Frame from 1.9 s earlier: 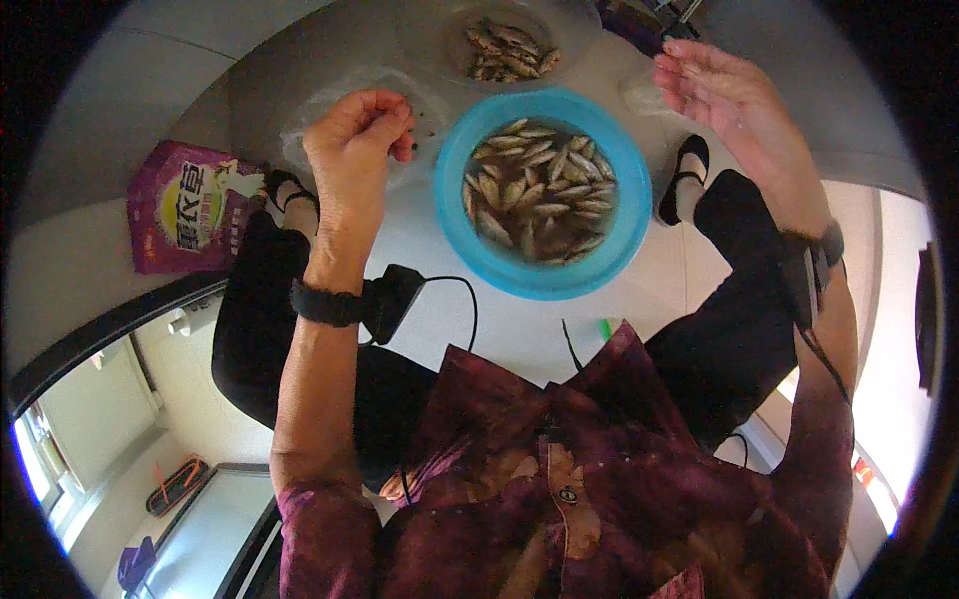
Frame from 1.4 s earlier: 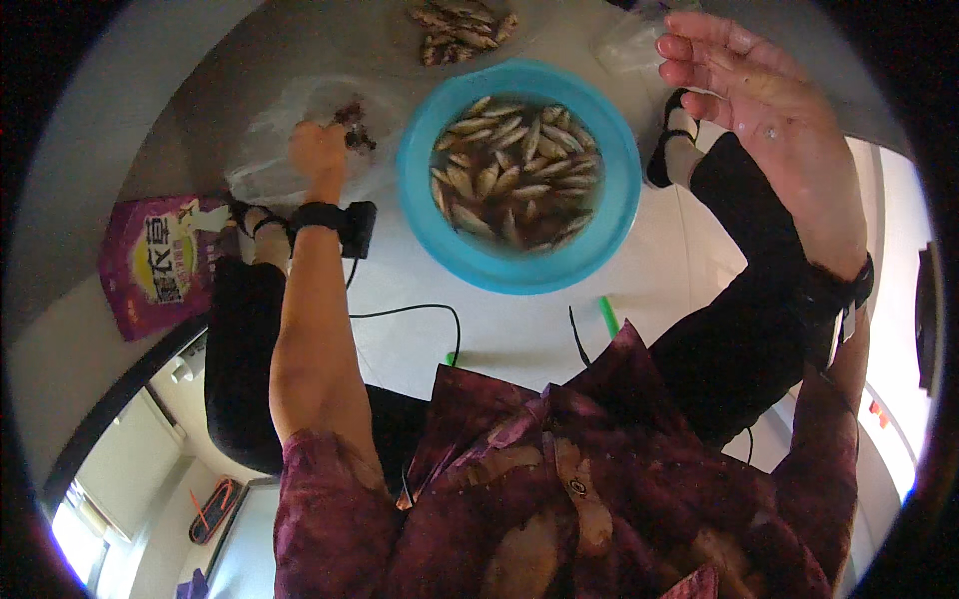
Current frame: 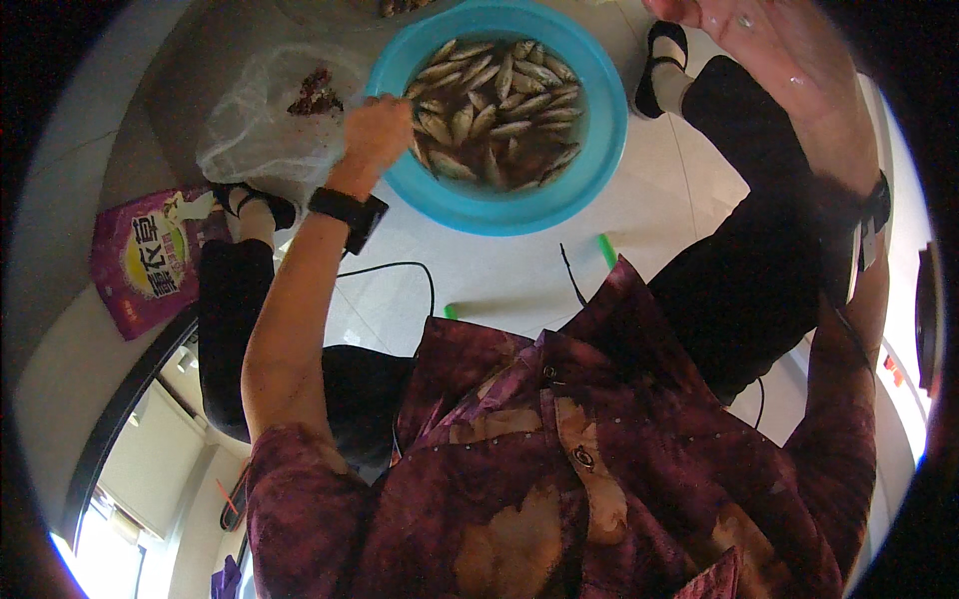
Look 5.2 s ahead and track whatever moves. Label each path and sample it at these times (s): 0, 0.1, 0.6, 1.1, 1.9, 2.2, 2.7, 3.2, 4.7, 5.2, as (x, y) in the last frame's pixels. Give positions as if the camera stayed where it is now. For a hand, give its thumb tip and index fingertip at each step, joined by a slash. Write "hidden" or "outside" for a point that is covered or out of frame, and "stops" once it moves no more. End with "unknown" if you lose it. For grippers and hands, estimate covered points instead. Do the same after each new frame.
small silvery fish: hidden hidden hidden hidden (470, 82) (488, 74) (465, 65) (441, 67) (462, 63) (469, 39)
left hand: (400, 120)/(396, 120) (416, 141)/(416, 140) (420, 142)/(422, 143) (439, 144)/(438, 145) (444, 78)/(450, 65) (450, 83)/(453, 60) (430, 81)/(434, 62) (401, 81)/(410, 81) (440, 84)/(414, 66) (446, 71)/(419, 51)

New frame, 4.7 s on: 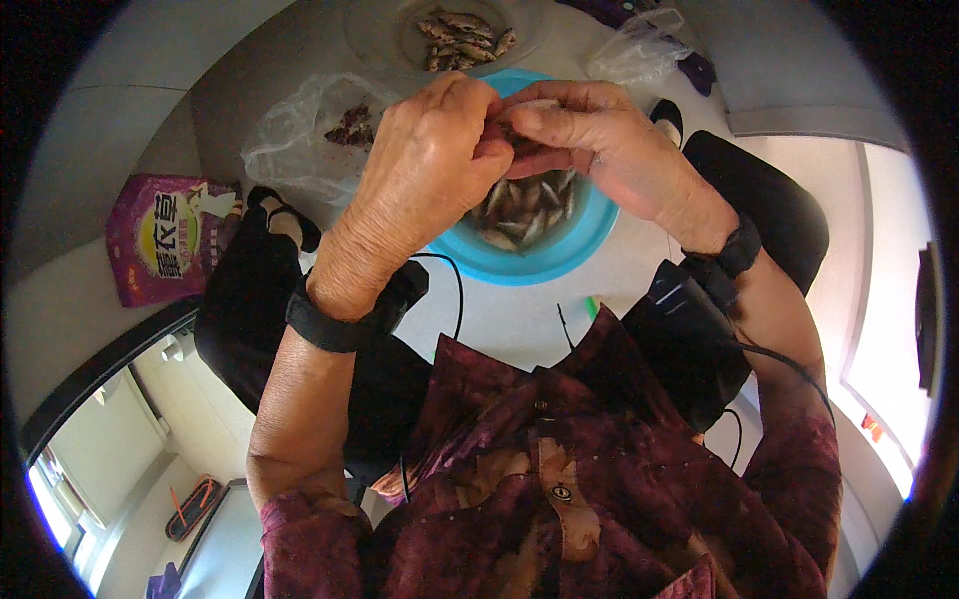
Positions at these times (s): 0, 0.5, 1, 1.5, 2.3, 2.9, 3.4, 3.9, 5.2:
small silvery fish: (517, 123) (524, 107) (514, 116) (499, 116) (525, 105) (524, 97) (519, 100) (517, 98) (517, 118)
left hand: (496, 136)/(481, 118) (502, 126)/(486, 107) (488, 118)/(485, 107) (481, 109)/(491, 106) (506, 127)/(497, 124) (501, 126)/(490, 120) stops
right hand: (523, 100)/(495, 119) (520, 105)/(502, 116) (525, 97)/(500, 114) (517, 106)/(502, 108) (517, 126)/(504, 127) (519, 115)/(510, 113) (513, 128)/(491, 111) (503, 113)/(507, 128) (498, 129)/(482, 129)

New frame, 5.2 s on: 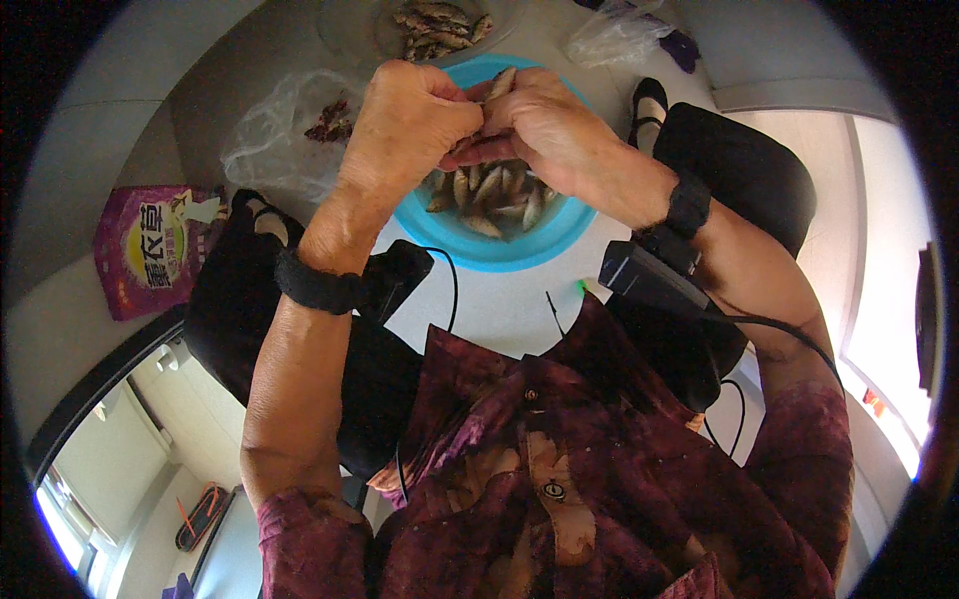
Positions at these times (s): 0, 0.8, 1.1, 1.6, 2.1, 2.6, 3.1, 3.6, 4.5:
small silvery fish: (491, 102) (473, 113) (475, 107) (470, 96) (476, 96) (479, 119) (476, 114) (473, 111) (469, 109)
left hand: (472, 115)/(466, 119) (444, 110)/(454, 114) (450, 101)/(455, 110) (456, 97)/(463, 97) (454, 105)/(465, 98) (461, 122)/(470, 115) (463, 126)/(474, 107) (464, 106)/(474, 99) (458, 98)/(470, 89)
right hand: (473, 114)/(457, 116) (502, 66)/(467, 94) (506, 63)/(472, 88) (507, 58)/(472, 78) (508, 63)/(475, 78) (501, 85)/(480, 97) (501, 78)/(475, 91) (504, 73)/(476, 81) (502, 74)/(467, 78)

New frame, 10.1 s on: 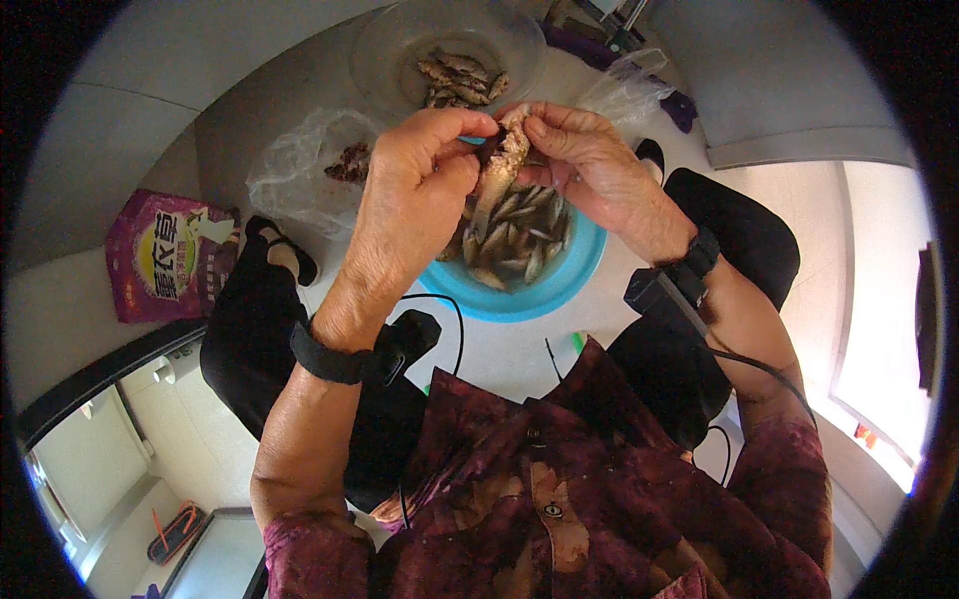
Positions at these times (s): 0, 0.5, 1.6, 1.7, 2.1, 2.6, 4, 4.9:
small silvery fish: (502, 165) (510, 165) (511, 170) (511, 171) (508, 157) (506, 186) (516, 206) (523, 208)
left hand: (468, 156)/(493, 127) (472, 166)/(497, 131) (484, 177)/(494, 140) (485, 178)/(494, 140) (505, 182)/(508, 150) (494, 202)/(508, 162) (523, 229)/(516, 197) (529, 238)/(517, 218)
right hand: (535, 118)/(506, 116) (532, 118)/(501, 112) (529, 122)/(498, 123) (530, 122)/(498, 123) (527, 130)/(500, 128) (526, 153)/(504, 164) (517, 164)/(502, 172) (519, 166)/(506, 172)

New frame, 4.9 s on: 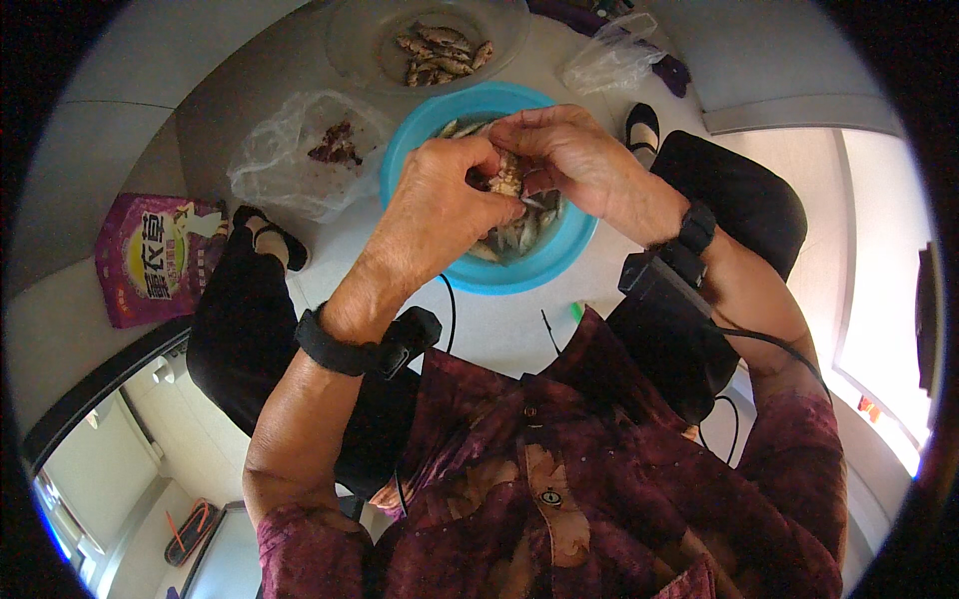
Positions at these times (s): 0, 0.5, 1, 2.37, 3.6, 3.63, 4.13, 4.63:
small silvery fish: (506, 175) (508, 155) (510, 144) (509, 136) (516, 131) (516, 131) (518, 133) (530, 126)
left hand: (514, 206)/(500, 185) (517, 184)/(496, 169) (529, 170)/(512, 159) (520, 158)/(501, 154) (503, 143)/(514, 162) (501, 144)/(514, 164) (486, 148)/(499, 173) (466, 136)/(485, 159)
right hand: (500, 131)/(487, 139) (497, 112)/(482, 143) (498, 91)/(482, 128) (484, 84)/(475, 115) (494, 76)/(476, 107) (494, 76)/(476, 107) (499, 74)/(479, 102) (510, 67)/(487, 96)

